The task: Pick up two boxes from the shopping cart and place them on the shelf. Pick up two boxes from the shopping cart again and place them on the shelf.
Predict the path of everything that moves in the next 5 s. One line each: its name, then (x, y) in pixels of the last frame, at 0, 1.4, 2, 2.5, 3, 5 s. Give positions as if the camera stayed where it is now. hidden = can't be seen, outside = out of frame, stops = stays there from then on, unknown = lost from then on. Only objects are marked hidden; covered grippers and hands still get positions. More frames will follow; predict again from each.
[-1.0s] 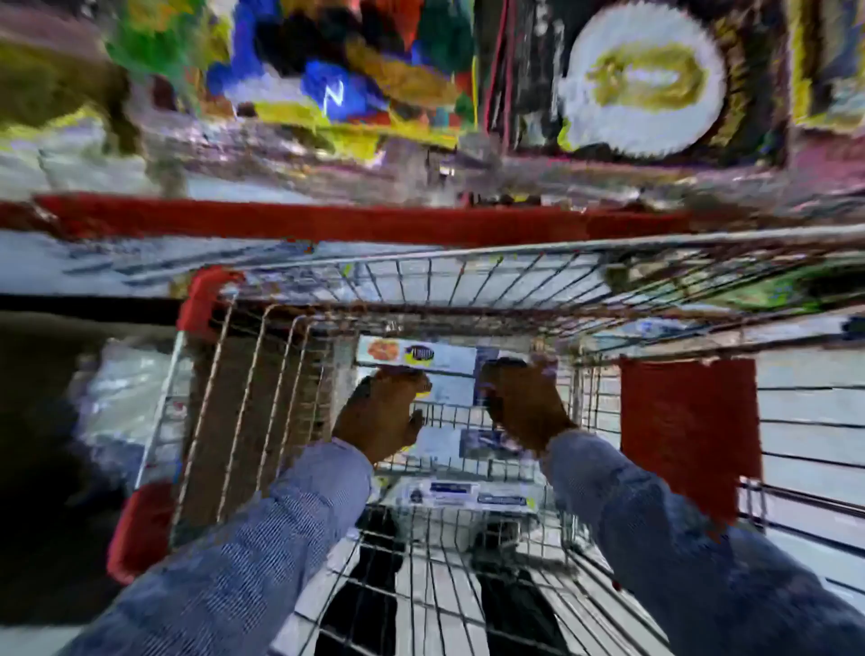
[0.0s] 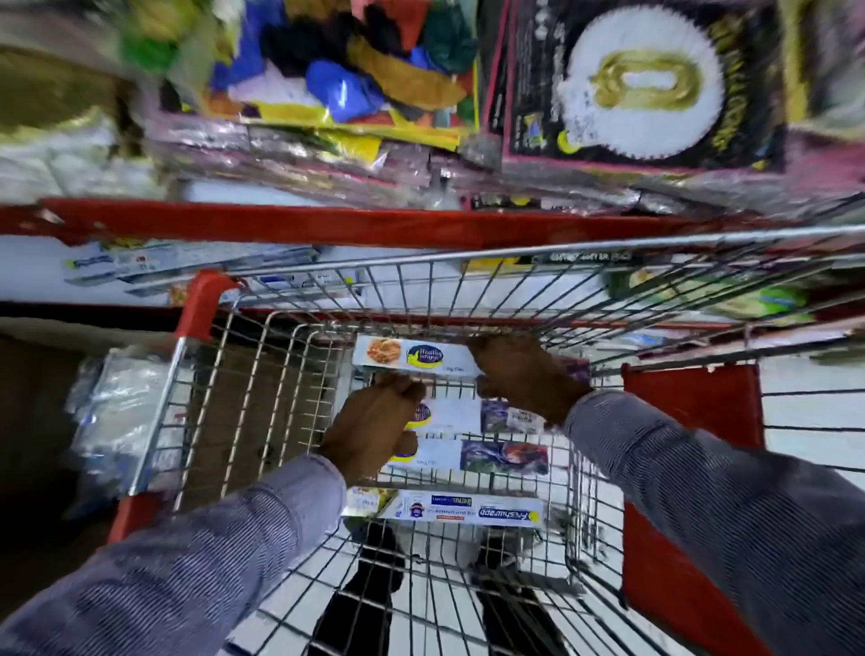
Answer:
Healthy Wrap box with orange food picture: (459, 454) hidden hidden hidden hidden (441, 449)
white and blue Freshwrapp foil box: (443, 507) hidden hidden hidden hidden (421, 511)

